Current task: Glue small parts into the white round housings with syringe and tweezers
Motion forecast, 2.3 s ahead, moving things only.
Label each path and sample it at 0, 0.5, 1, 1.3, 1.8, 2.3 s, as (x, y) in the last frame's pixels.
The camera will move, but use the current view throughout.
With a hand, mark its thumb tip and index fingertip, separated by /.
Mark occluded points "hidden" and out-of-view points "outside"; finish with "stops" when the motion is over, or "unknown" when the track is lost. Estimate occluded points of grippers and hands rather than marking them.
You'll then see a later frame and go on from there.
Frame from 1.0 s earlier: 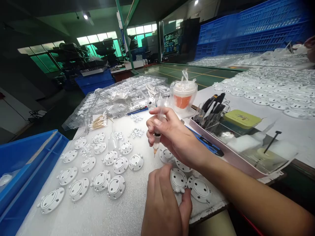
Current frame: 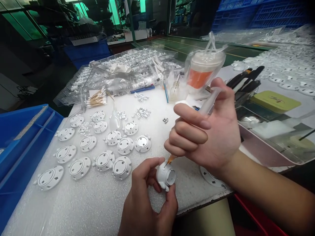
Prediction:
clear syringe with orange tip: (199, 118) (195, 118) (195, 120) (196, 120) (198, 120) (204, 106)
right hand: (214, 77)/(205, 124) (207, 79)/(202, 123) (208, 82)/(202, 123) (208, 83)/(203, 125) (215, 75)/(207, 128) (254, 81)/(191, 123)

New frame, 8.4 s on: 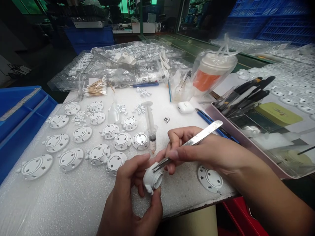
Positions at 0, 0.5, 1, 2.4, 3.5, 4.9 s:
metal tweezers: (187, 145) (187, 144) (195, 142) (205, 165) stops
white round housing: (153, 178) (153, 178) (151, 177) (140, 171) stops
left hand: (152, 185)/(146, 156) (152, 186)/(145, 158) (153, 183)/(143, 156) (147, 180)/(123, 155) stops
right hand: (167, 155)/(179, 154) (165, 153)/(180, 153) (177, 144)/(189, 147) (181, 183)/(185, 178) (182, 181)/(184, 178) (179, 179)/(183, 179)

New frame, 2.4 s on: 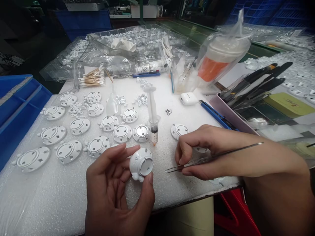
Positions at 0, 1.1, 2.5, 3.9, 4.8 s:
metal tweezers: (212, 157) (210, 158) (210, 156) (221, 149) (216, 138)
left hand: (149, 172)/(123, 147) (149, 173)/(125, 148) (149, 173)/(125, 148) (152, 174)/(131, 147) (148, 171)/(117, 146)
right hand: (185, 176)/(189, 170) (185, 173)/(187, 171) (182, 171)/(186, 171) (188, 164)/(198, 163) (183, 149)/(186, 146)

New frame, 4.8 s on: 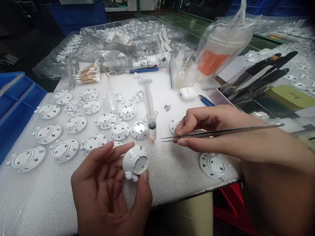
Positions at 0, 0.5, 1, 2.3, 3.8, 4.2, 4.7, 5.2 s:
metal tweezers: (217, 133) (258, 143) hidden (271, 141) (270, 139) (272, 139) (213, 124) (192, 121)
white round housing: (135, 162) (139, 162) (140, 163) (141, 163) (142, 162) (142, 162) (147, 161) (149, 161)
left hand: (146, 168)/(113, 144) (148, 171)/(118, 145) (146, 170)/(119, 145) (154, 172)/(122, 143) (152, 167)/(123, 144) (152, 167)/(123, 143) (152, 170)/(132, 141) (153, 168)/(135, 140)
right hand: (182, 145)/(186, 142) (227, 158)/(223, 156) unknown

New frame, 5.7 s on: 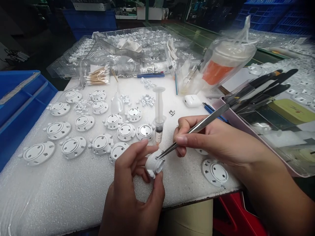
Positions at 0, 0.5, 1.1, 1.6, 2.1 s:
metal tweezers: (201, 127) (195, 131) (201, 154) (199, 163) (199, 165)
white round housing: (155, 163) (154, 163) (159, 164) (160, 169) (161, 170)
tiny dark metal part: (157, 158) (153, 154) (159, 161) (158, 165) (157, 170)
left hand: (157, 169)/(145, 142) (157, 169)/(144, 140) (155, 173)/(148, 145) (159, 166)/(160, 161) (154, 164)/(159, 163)
right hand: (172, 144)/(185, 145) (176, 145)/(181, 142) (170, 177)/(182, 165) (171, 184)/(183, 172) (171, 187)/(185, 175)

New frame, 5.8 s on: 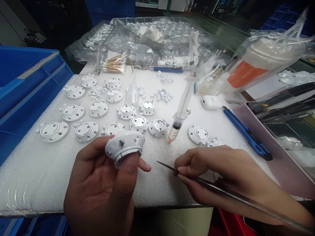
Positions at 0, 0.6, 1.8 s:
metal tweezers: hidden (244, 152) (237, 159)
white round housing: (125, 147) (167, 156) (173, 167)
tiny dark metal part: (121, 143) (168, 155) (177, 164)
left hand: (133, 150)/(116, 141) (166, 162)/(170, 147) (172, 170)/(179, 158)

